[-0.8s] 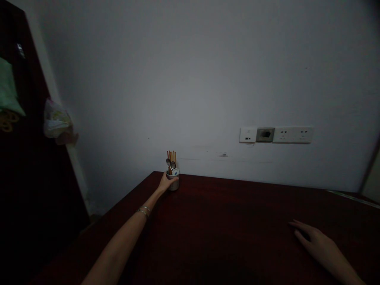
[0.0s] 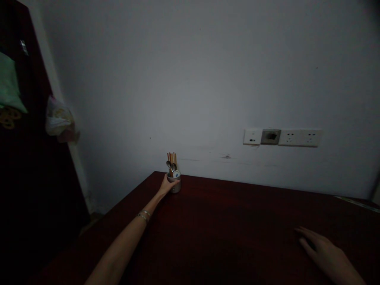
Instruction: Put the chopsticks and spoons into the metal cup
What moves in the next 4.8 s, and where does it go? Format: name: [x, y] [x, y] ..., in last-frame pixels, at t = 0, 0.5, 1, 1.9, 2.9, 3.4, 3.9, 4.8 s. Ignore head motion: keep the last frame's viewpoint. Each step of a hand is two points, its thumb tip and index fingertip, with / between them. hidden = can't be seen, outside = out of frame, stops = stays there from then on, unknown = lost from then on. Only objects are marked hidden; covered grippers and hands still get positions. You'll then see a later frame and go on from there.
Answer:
long thin metal spoon: [169, 167] [169, 167] [169, 167] [170, 168] [169, 168] [170, 169] [168, 168] [155, 170]
left hand: [179, 181]/[172, 173] [176, 186]/[167, 176] [176, 192]/[168, 179] [177, 194]/[171, 179] [166, 179]/[165, 178] [170, 171]/[171, 172] [168, 167]/[168, 169] [158, 174]/[158, 176]
right hand: [300, 239]/[296, 231] [300, 240]/[296, 231] [278, 223]/[274, 217] [174, 188]/[177, 174] [173, 189]/[176, 178] stops

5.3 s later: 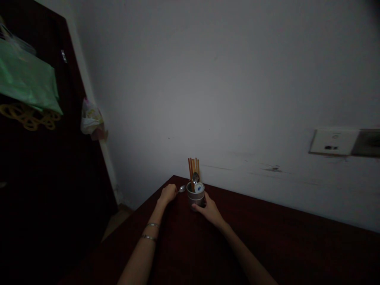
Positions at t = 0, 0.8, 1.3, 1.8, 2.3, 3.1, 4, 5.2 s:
metal tablespoon: [195, 182] [195, 183] [195, 182] [194, 183] [195, 182] [200, 167] [186, 212] [195, 231]
left hand: [175, 193]/[177, 195] [175, 195]/[176, 197] [186, 181]/[185, 185] unknown
right hand: [195, 206]/[198, 189] [195, 207]/[198, 190] [195, 208]/[199, 187] [208, 179]/[207, 178] [197, 176]/[196, 176] [211, 157]/[210, 156] [205, 175]/[203, 173] [201, 179]/[200, 178]

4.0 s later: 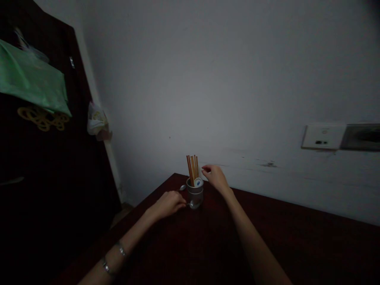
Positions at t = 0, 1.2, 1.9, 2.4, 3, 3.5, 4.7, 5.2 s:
metal tablespoon: [185, 203] [194, 221] stops
white ceramic soup spoon: [198, 183] [198, 180] [193, 164] [170, 172] [161, 219] [166, 226] stops
left hand: [185, 205]/[186, 207] [191, 213]/[198, 206] [188, 182]/[190, 183] [157, 164]/[158, 172] [163, 195]/[157, 208] [169, 200]/[160, 213] [175, 179]/[173, 184] [194, 173]/[193, 173]
right hand: [203, 170]/[201, 168] [199, 174]/[199, 173] [204, 153]/[200, 152] [193, 166]/[191, 173] [205, 162]/[203, 168] [207, 162]/[206, 168] [205, 167]/[205, 171] [198, 186]/[194, 183]

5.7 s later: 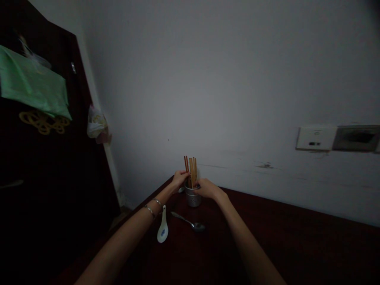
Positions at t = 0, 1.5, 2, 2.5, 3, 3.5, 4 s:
brown wooden chopstick: [186, 169] [143, 201] [128, 252] [128, 253] [132, 243] stops
brown wooden chopstick: [188, 169] [177, 236] outside outside outside stops
left hand: [191, 173]/[190, 176] [156, 183]/[154, 187] [143, 230]/[146, 222] [144, 228]/[147, 223] [172, 181]/[171, 177] [195, 173]/[195, 173] [191, 167]/[191, 166]
right hand: [195, 192]/[192, 192] [180, 233]/[178, 229] outside outside outside outside outside

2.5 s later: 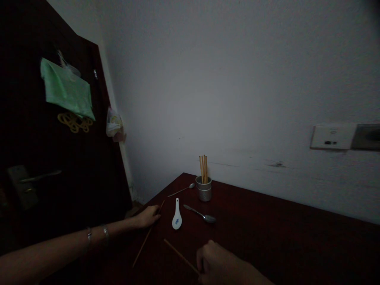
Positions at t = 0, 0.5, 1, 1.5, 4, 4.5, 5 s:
light wooden chopstick: hidden hidden hidden [198, 164] hidden [189, 180] [189, 180]
light wooden chopstick: hidden hidden hidden [200, 165] [238, 219] stops
light wooden chopstick: hidden hidden hidden hidden [204, 169] [204, 169] [199, 154]
light wooden chopstick: hidden hidden hidden hidden [206, 170] [206, 170] [201, 155]
left hand: [160, 216]/[162, 213] [185, 176]/[183, 172] [205, 169]/[206, 170] [202, 163]/[202, 163] unknown
right hand: [205, 282]/[199, 274] [216, 269]/[213, 266] [253, 280]/[243, 282] [257, 277]/[249, 281] [239, 218]/[239, 223] [244, 214]/[241, 216] [248, 196]/[244, 195]

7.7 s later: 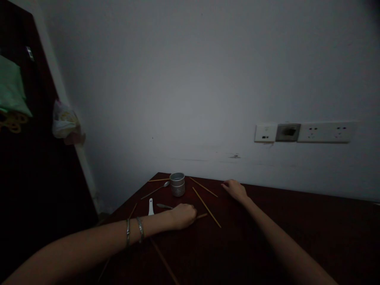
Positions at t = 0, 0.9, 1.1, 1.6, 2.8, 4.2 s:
left hand: [194, 218]/[193, 219] [180, 217]/[181, 218] [182, 216]/[183, 217] [217, 216]/[217, 214] [262, 243]/[256, 231] [263, 244]/[265, 241]
right hand: [223, 184]/[224, 185] [269, 212]/[267, 210] [274, 218]/[271, 214] [278, 232]/[271, 222] [320, 257]/[311, 245] [279, 227]/[272, 217]

